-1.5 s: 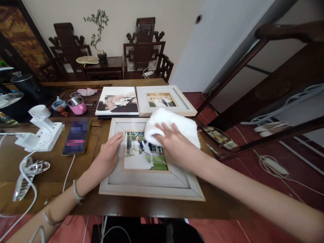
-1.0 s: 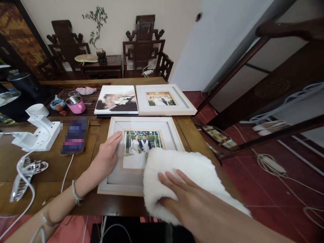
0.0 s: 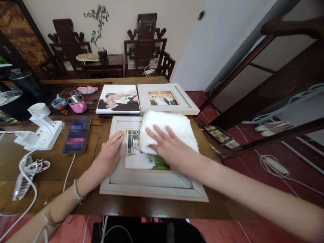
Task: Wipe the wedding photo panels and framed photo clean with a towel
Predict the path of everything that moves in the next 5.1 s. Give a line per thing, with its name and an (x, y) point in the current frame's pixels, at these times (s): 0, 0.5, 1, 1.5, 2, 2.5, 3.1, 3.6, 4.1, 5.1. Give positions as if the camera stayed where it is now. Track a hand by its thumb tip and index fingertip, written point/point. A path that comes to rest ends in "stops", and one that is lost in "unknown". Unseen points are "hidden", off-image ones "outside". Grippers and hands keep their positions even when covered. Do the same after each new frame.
white fluffy towel: (168, 134) (168, 168) (151, 132) (146, 124) (143, 156) (143, 178) (148, 174) (197, 176) (219, 162) (185, 125)
left hand: (116, 148)/(127, 135) (119, 147)/(127, 135) (119, 147)/(127, 136) (120, 142)/(123, 127) (116, 138)/(120, 128) (118, 139)/(124, 131) (117, 144)/(124, 134) (121, 144)/(124, 133) stops
right hand: (163, 151)/(149, 148) (161, 193)/(149, 191) (141, 151)/(135, 149) (136, 141)/(129, 139) (125, 183)/(124, 178) (117, 210)/(117, 202) (129, 211)/(128, 204) (175, 196)/(178, 207) (217, 180)/(201, 190) (192, 141)/(171, 143)

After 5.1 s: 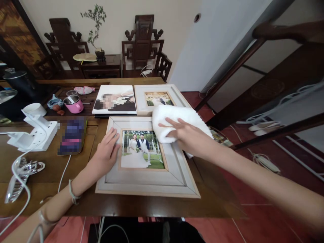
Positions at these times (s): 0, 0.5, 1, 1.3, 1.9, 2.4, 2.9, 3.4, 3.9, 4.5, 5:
white fluffy towel: (179, 126) (188, 139) (140, 120) (180, 120) (173, 128) (185, 174) (168, 133) (167, 152) (171, 169) (162, 137) (158, 144)
left hand: (119, 145)/(122, 135) (120, 145)/(123, 135) (119, 145)/(124, 138) (118, 145)/(122, 136) (111, 145)/(121, 134) (112, 145)/(121, 134) (111, 145)/(120, 134) (116, 144)/(122, 134) stops
right hand: (186, 141)/(166, 143) (194, 155)/(172, 156) (143, 132)/(129, 134) (181, 131)/(164, 134) (189, 140)/(165, 138) (177, 203)/(162, 198) (168, 150)/(150, 144) (161, 173)/(143, 161) (158, 189)/(149, 188) (159, 155)/(144, 151) (151, 164)/(133, 156)

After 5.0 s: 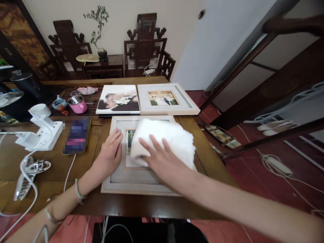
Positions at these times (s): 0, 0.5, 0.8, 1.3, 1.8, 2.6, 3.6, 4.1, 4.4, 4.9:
white fluffy towel: (163, 144) (158, 177) (148, 128) (143, 155) (149, 163) (133, 121) (194, 129) (200, 147) (187, 129) (209, 179)
left hand: (120, 145)/(125, 135) (120, 145)/(125, 134) (121, 142)/(122, 129) (120, 141)/(120, 128) (123, 144)/(125, 131) (121, 149)/(131, 142) (116, 147)/(128, 138) (115, 147)/(125, 135) stops
right hand: (156, 164)/(137, 156) (165, 211)/(139, 204) (144, 143)/(131, 142) (135, 182)/(125, 177) (144, 192)/(134, 193) (138, 136)/(121, 138) (202, 138)/(177, 137) (200, 163)/(179, 166) (193, 142)/(170, 140) (213, 199)/(180, 200)

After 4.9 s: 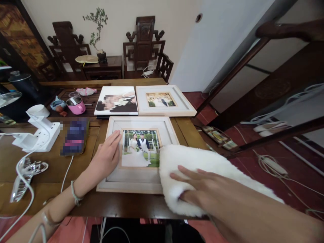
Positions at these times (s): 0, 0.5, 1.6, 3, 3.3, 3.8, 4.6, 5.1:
white fluffy towel: (204, 180) (175, 135) (175, 126) (169, 179) (156, 135) (156, 171) (140, 149) (166, 174)
left hand: (118, 147)/(123, 135) (119, 146)/(123, 135) (120, 146)/(124, 134) (119, 146)/(124, 135) (119, 146)/(123, 135) (119, 146)/(123, 135) (114, 137)/(116, 127) (118, 143)/(123, 135)
right hand: (207, 199)/(176, 201) (169, 152)/(156, 146) (190, 149)/(157, 144) (165, 216)/(144, 205) (153, 151)/(134, 144) (157, 205)/(135, 194) (136, 177)/(120, 170) (160, 206)/(142, 205)

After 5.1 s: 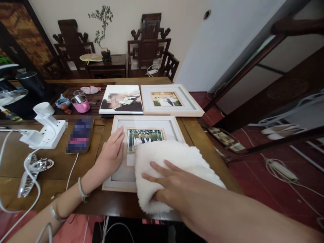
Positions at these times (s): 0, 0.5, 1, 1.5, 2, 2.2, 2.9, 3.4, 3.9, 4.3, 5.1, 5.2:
white fluffy towel: (173, 175) (191, 180) (166, 177) (215, 151) (153, 113) (140, 118) (199, 142) (184, 123) (189, 183) (175, 134) (170, 131) (172, 138)
left hand: (124, 142)/(128, 134) (123, 144)/(127, 133) (124, 143)/(128, 133) (124, 143)/(128, 134) (123, 145)/(130, 134) (122, 144)/(130, 135) (115, 148)/(128, 135) (115, 148)/(127, 135) (116, 148)/(129, 135) stops
right hand: (168, 208)/(149, 206) (172, 211)/(163, 206) (153, 217)/(144, 201) (210, 172)/(191, 175) (150, 128)/(136, 126) (137, 130)/(127, 130) (203, 155)/(183, 161) (186, 139)/(166, 134) (190, 206)/(161, 198) (176, 149)/(158, 146) (172, 148)/(152, 143) (171, 157)/(152, 152)

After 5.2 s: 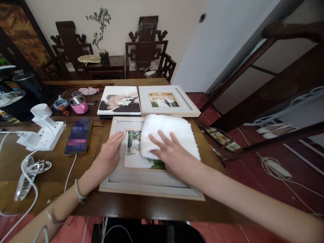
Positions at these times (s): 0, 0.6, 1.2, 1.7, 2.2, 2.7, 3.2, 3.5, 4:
white fluffy towel: (169, 138) (160, 124) (164, 169) (155, 148) (143, 126) (147, 177) (185, 183) (145, 182) (142, 184)
left hand: (116, 148)/(127, 135) (115, 148)/(126, 135) (115, 148)/(126, 136) (119, 146)/(126, 135) (121, 141)/(120, 126) (117, 140)/(121, 130) (117, 144)/(124, 134) (116, 145)/(124, 134) (120, 141)/(124, 134)
right hand: (168, 158)/(150, 152) (166, 141)/(143, 137) (155, 191)/(142, 187) (151, 173)/(135, 169) (132, 140)/(125, 139) (129, 214)/(121, 201) (152, 206)/(150, 209) (116, 222)/(116, 212) (110, 213)/(114, 199)

